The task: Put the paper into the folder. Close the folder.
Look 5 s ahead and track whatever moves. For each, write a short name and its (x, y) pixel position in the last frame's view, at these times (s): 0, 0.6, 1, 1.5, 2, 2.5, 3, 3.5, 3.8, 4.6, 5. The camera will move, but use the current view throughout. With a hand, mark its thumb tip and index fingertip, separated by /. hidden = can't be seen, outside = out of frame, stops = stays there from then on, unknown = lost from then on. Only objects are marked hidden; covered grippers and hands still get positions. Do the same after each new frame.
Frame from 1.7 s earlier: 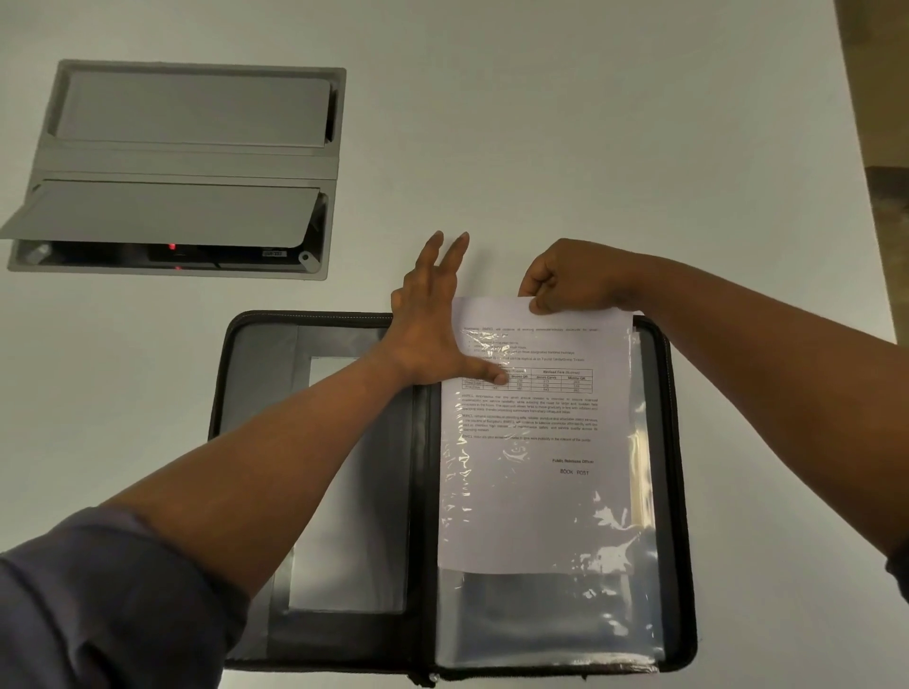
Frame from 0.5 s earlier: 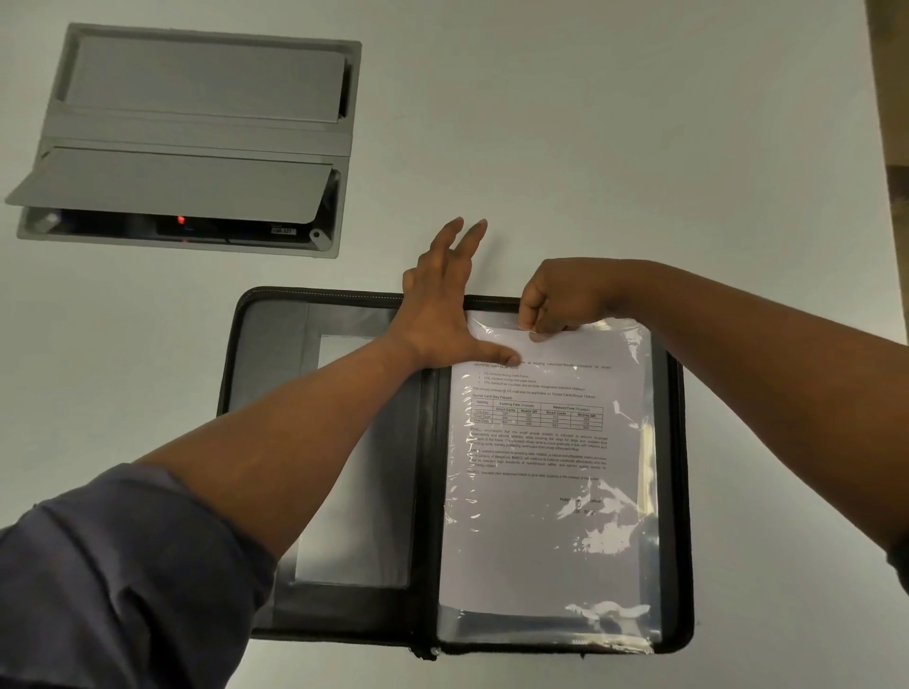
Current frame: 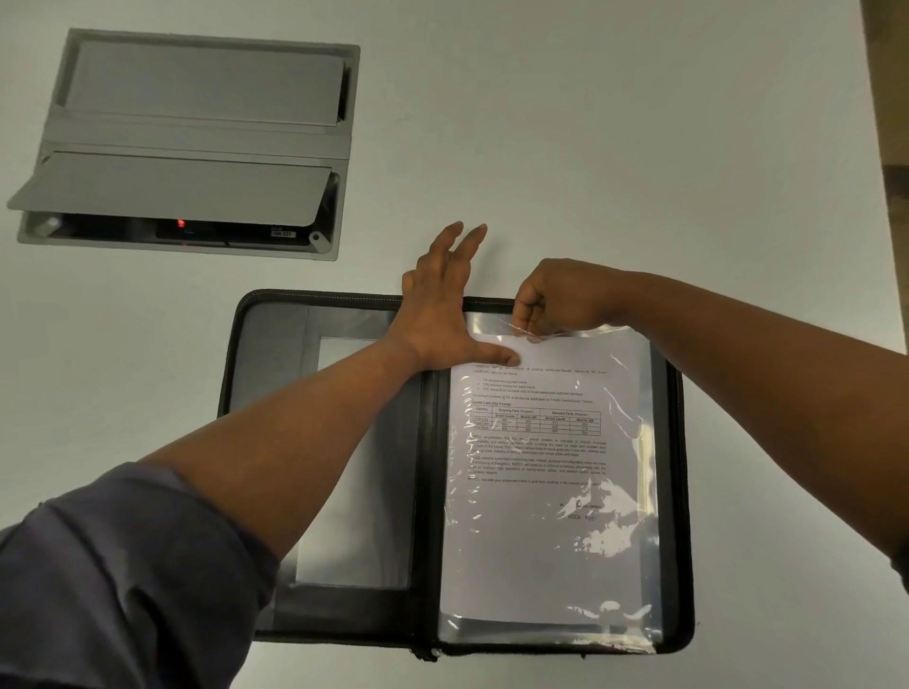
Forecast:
printed white paper sheet: (543, 469) (544, 481) (545, 489) (543, 489) (543, 489) (543, 489) (543, 489) (543, 489) (543, 489) hidden hidden
blue and black zippered folder: (447, 463) (447, 463) (447, 463) (447, 463) (447, 463) (447, 463) (442, 468) (447, 554) (530, 570) (576, 457) (561, 451)
left hand: (521, 357)/(479, 227) (521, 356)/(480, 229) (521, 356)/(479, 231) (513, 373)/(484, 279) (406, 536)/(353, 449) (294, 536)/(237, 500) (249, 517)/(213, 518) (221, 556)/(189, 618) (447, 602)/(396, 659) (505, 639)/(488, 540) (503, 649)/(489, 540)
right hand: (532, 338)/(517, 336) (528, 347)/(516, 353) (528, 349)/(513, 355) (546, 371)/(542, 323) (558, 563)/(601, 470) (584, 596)/(646, 519) (590, 598)/(645, 518) (592, 599)/(632, 522) (591, 666)/(607, 528) (697, 578)/(724, 500) (614, 589)/(675, 519)

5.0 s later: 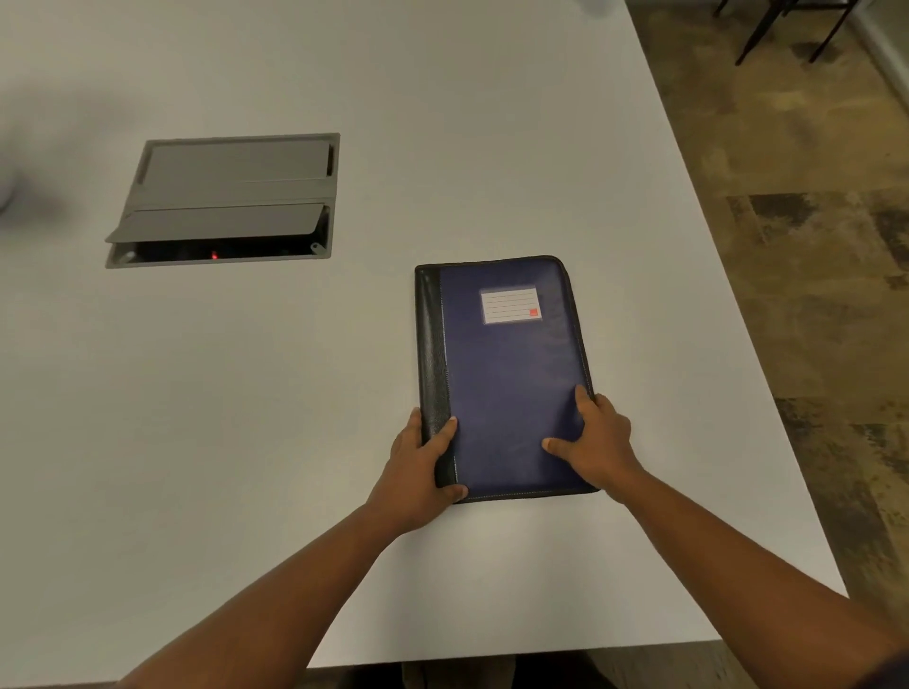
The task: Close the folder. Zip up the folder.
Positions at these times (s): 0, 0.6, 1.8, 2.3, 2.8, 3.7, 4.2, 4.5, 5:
blue and black zippered folder: (504, 375) (474, 356) (469, 347) stops
left hand: (466, 490)/(449, 415) (428, 463)/(415, 393) (358, 479)/(377, 461) (380, 489)/(370, 496) (379, 490)/(380, 482) (365, 474)/(370, 477) (364, 473)/(369, 479) (379, 470)/(365, 447) (517, 458)/(560, 404)
right hand: (543, 440)/(581, 391) (503, 421)/(543, 371) (408, 506)/(413, 490) (380, 495)/(391, 500) (385, 486)/(392, 502) (434, 475)/(435, 496) (523, 474)/(527, 496) (540, 471)/(549, 494) (540, 472)/(548, 492)

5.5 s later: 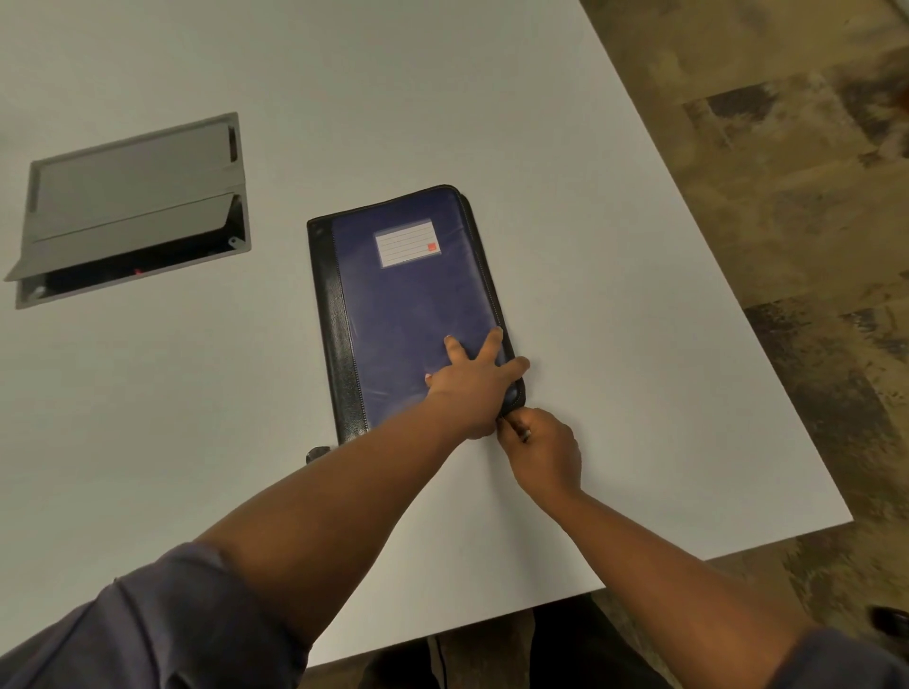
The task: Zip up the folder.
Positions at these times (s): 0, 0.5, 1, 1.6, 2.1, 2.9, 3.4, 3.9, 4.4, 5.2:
left hand: (481, 421)/(518, 363) (478, 422)/(521, 361) (532, 401)/(495, 323) (518, 361)/(465, 300) (521, 348)/(463, 300) (525, 352)/(461, 301) (504, 277)/(435, 237) (499, 270)/(434, 236) (499, 271)/(432, 234) (454, 205)/(433, 177)
right hand: (502, 421)/(507, 440) (531, 401)/(537, 417) (533, 386)/(531, 396) (530, 386)/(529, 395) (532, 377)/(536, 386) (506, 302)/(516, 315) (505, 302)/(515, 318) (505, 291)/(505, 301) (483, 229)/(493, 242) (479, 210)/(473, 208)

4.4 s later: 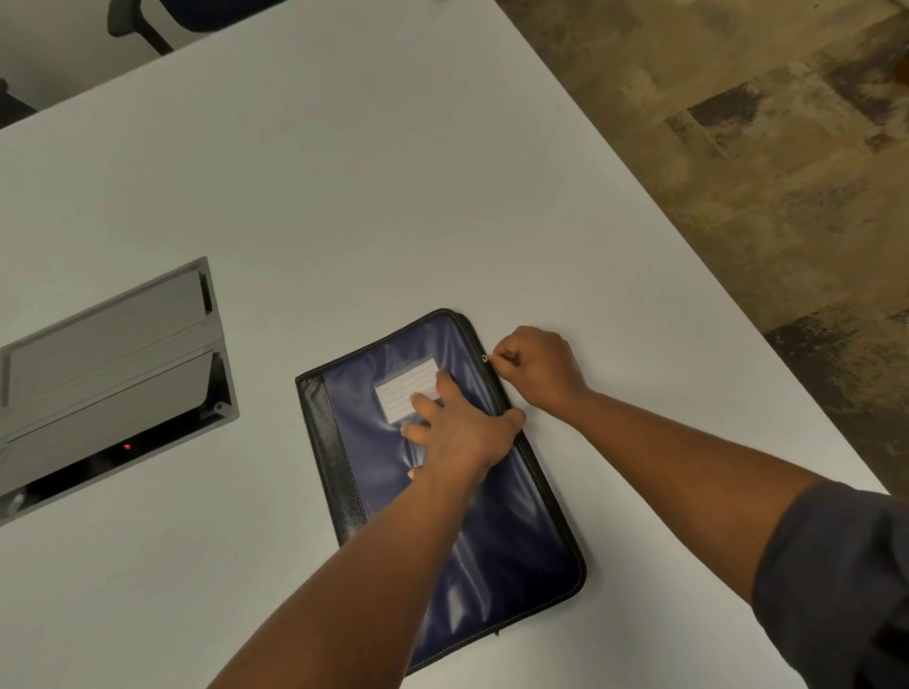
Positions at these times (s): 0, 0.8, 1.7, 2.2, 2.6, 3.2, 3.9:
left hand: (524, 413)/(438, 372) (457, 338)/(427, 303) (467, 328)/(467, 329) (442, 310)/(437, 311) (421, 318)/(416, 317) (423, 312)/(414, 313) (421, 317)/(413, 321)
right hand: (495, 359)/(510, 375) (486, 336)/(479, 333) (466, 350)/(477, 341) (454, 358)/(475, 356) (457, 358)/(477, 358) (446, 325)/(451, 325) (445, 331)/(446, 329)

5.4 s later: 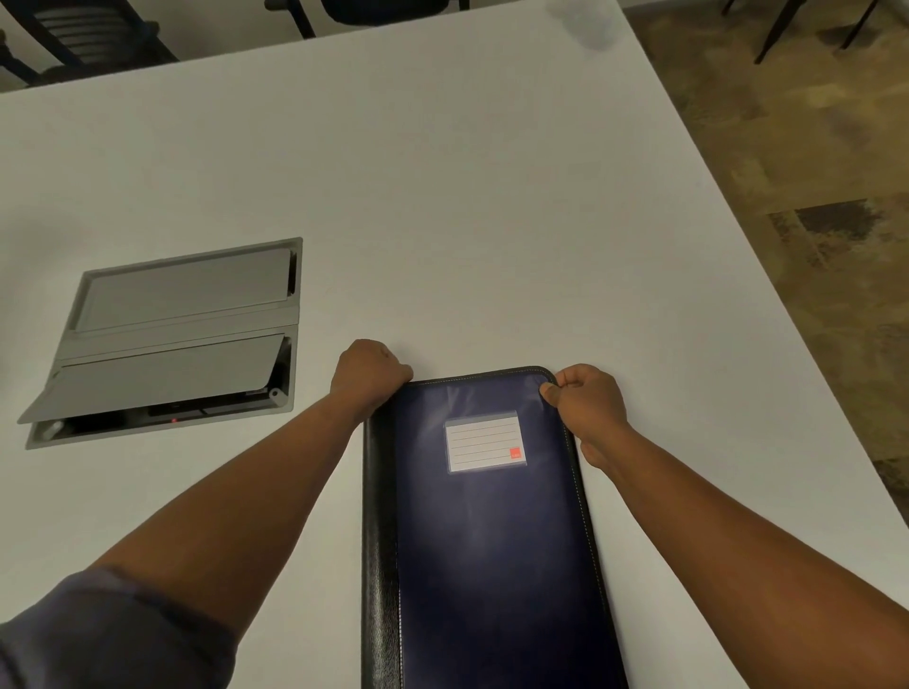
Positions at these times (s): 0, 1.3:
left hand: (398, 379)/(391, 384) (398, 517)/(385, 457)
right hand: (546, 386)/(550, 390) (544, 529)/(555, 469)

